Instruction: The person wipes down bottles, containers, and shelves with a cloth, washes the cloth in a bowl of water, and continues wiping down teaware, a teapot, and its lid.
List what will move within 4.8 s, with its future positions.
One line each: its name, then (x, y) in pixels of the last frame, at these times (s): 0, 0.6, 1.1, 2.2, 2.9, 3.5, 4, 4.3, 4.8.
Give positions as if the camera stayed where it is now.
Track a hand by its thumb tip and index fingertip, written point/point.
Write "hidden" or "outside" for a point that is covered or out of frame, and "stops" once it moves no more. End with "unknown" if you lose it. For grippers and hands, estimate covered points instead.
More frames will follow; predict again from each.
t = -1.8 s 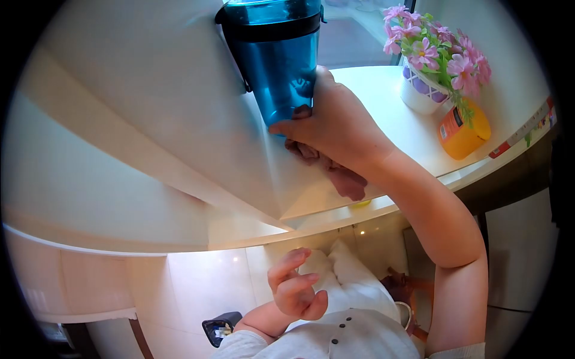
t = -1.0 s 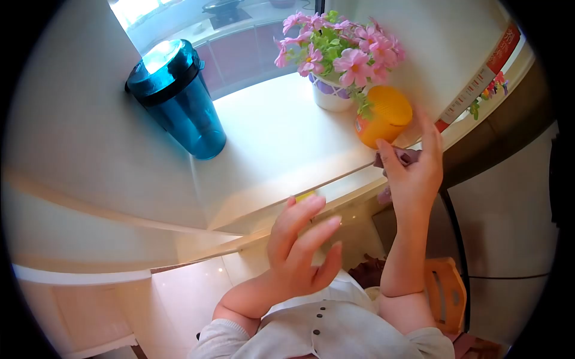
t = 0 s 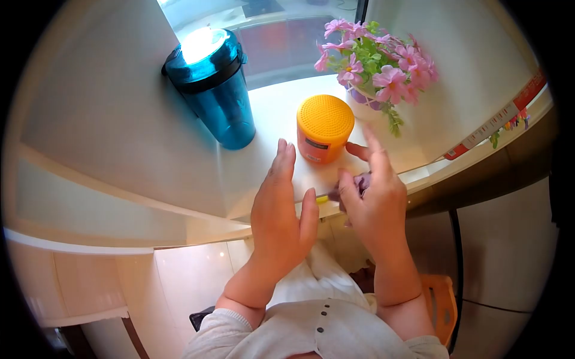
orange jar with yellow lid: (324, 128) (284, 100) (271, 91) (277, 88) stops
mauve cleaning cloth: (355, 187) (323, 184) (326, 181) (292, 146) (355, 140) (400, 137) (403, 183) (326, 246) (296, 236)
left hand: (307, 191)/(289, 146) (293, 170)/(295, 126) (272, 177)/(269, 137) (259, 164)/(247, 130) (261, 170)/(247, 130) (292, 190)/(294, 151) (332, 231)/(350, 198) (322, 237)/(325, 210) (283, 223)/(288, 212)
right hand: (343, 173)/(367, 125) (317, 148)/(311, 107) (313, 135)/(304, 99) (301, 115)/(283, 79) (291, 171)/(292, 147) (392, 159)/(398, 141) (406, 196)/(403, 177) (335, 232)/(317, 224) (306, 194)/(324, 180)

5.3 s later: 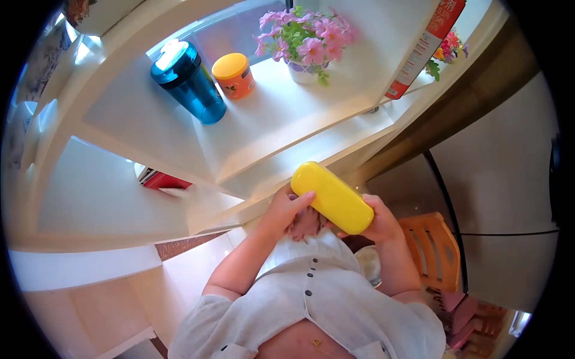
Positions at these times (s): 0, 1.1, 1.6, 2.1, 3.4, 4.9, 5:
mauve cleaning cloth: (305, 224) hidden (257, 171) (360, 128) (349, 106) (262, 140) (252, 146)
yellow glasses case: (332, 197) (247, 120) (237, 120) stops
left hand: (313, 192)/(313, 186) (250, 166)/(236, 141) (247, 163)/(232, 141) (309, 165)/(302, 142) (331, 236)/(313, 219) (262, 196)/(267, 186) (261, 203)/(266, 196)
right hand: (362, 196)/(335, 199) (281, 123)/(266, 86) (276, 118)/(275, 83) (360, 131)/(359, 117) (360, 103)/(360, 91) (268, 147)/(264, 132) (259, 151)/(254, 137)

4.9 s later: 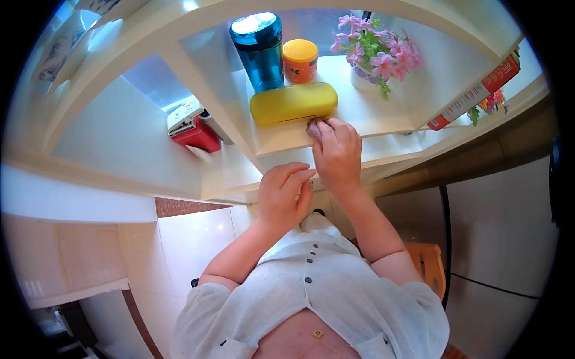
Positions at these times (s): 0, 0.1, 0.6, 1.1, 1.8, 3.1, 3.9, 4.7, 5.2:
mauve cleaning cloth: (315, 128) (305, 130) (274, 144) (372, 128) (402, 131) (344, 298) (362, 277) (353, 272) (350, 274)
left hand: (302, 180)/(311, 171) (299, 186)/(308, 180) (309, 174)/(316, 159) (347, 167)/(354, 142) (390, 163)/(401, 140) (348, 285)/(351, 285) (355, 280)/(358, 273) (352, 267)/(353, 270) (355, 267)/(353, 270)
right hand: (318, 136)/(320, 121) (309, 137)/(309, 123) (289, 160)/(284, 145) (375, 135)/(385, 121) (409, 139)/(411, 129) (350, 309)/(349, 303) (357, 283)/(365, 279) (358, 271)/(355, 271) (355, 273)/(354, 273)

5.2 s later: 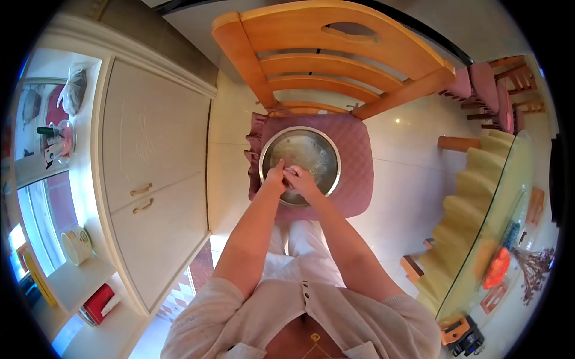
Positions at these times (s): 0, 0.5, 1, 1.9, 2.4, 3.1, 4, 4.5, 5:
mauve cleaning cloth: (289, 175) (302, 172) (304, 172) (316, 183) (325, 209) hidden hidden hidden hidden
left hand: (284, 161)/(290, 163) (292, 168)/(305, 177) (301, 169)/(301, 180) (317, 183)/(310, 188) (299, 198)/(293, 201) unknown
right hand: (284, 172)/(288, 170) (297, 170)/(299, 161) (305, 166)/(300, 163) (319, 162)/(312, 165) (338, 205)/(333, 205) unknown

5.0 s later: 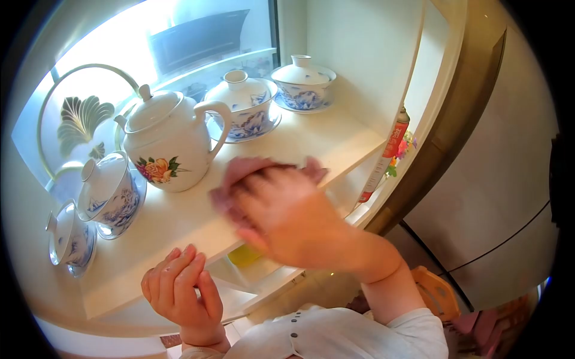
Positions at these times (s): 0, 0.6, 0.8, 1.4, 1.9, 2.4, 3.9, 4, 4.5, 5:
mauve cleaning cloth: (256, 180) (323, 151) (324, 145) (218, 195) (318, 142) (297, 166) (309, 176) (284, 191) (182, 245) (110, 264)
left hand: (202, 267)/(200, 258) (199, 266)/(196, 259) (199, 269)/(197, 260) (205, 269)/(200, 256) (203, 270)/(199, 259) (205, 274)/(198, 257) (234, 249)/(221, 242) (225, 251)/(218, 242) (166, 290)/(162, 285) (133, 312)/(115, 301)
right hand: (245, 226)/(240, 196) (333, 173)/(331, 150) (331, 159)/(328, 141) (227, 241)/(204, 206) (330, 136)/(320, 133) (321, 176)/(305, 162) (314, 192)/(303, 174) (295, 207)/(280, 193) (207, 262)/(177, 251) (134, 298)/(110, 283)

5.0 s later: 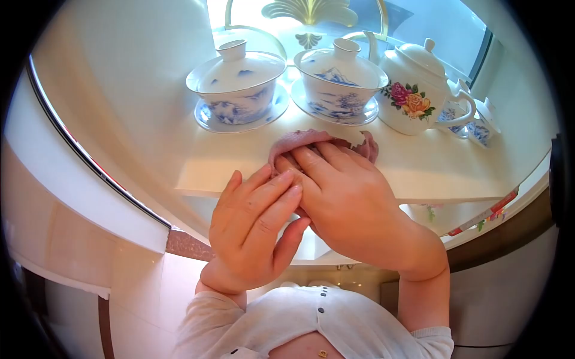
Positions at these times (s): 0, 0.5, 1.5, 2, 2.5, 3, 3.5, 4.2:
mauve cleaning cloth: (310, 144) (297, 147) (479, 178) (488, 180) (456, 189) (330, 181) (193, 160) (249, 191)
left hand: (296, 213)/(298, 187) (298, 213)/(309, 179) (451, 215)/(458, 187) (452, 200)/(458, 184) (421, 207)/(432, 203) (304, 230)/(311, 219) (222, 234)/(203, 216) (219, 254)/(208, 243)
right hand: (306, 197)/(289, 163) (304, 198)/(299, 178) (486, 187)/(482, 170) (490, 192)/(489, 178) (451, 206)/(452, 196) (338, 209)/(326, 192) (208, 205)/(188, 181) (241, 209)/(231, 204)

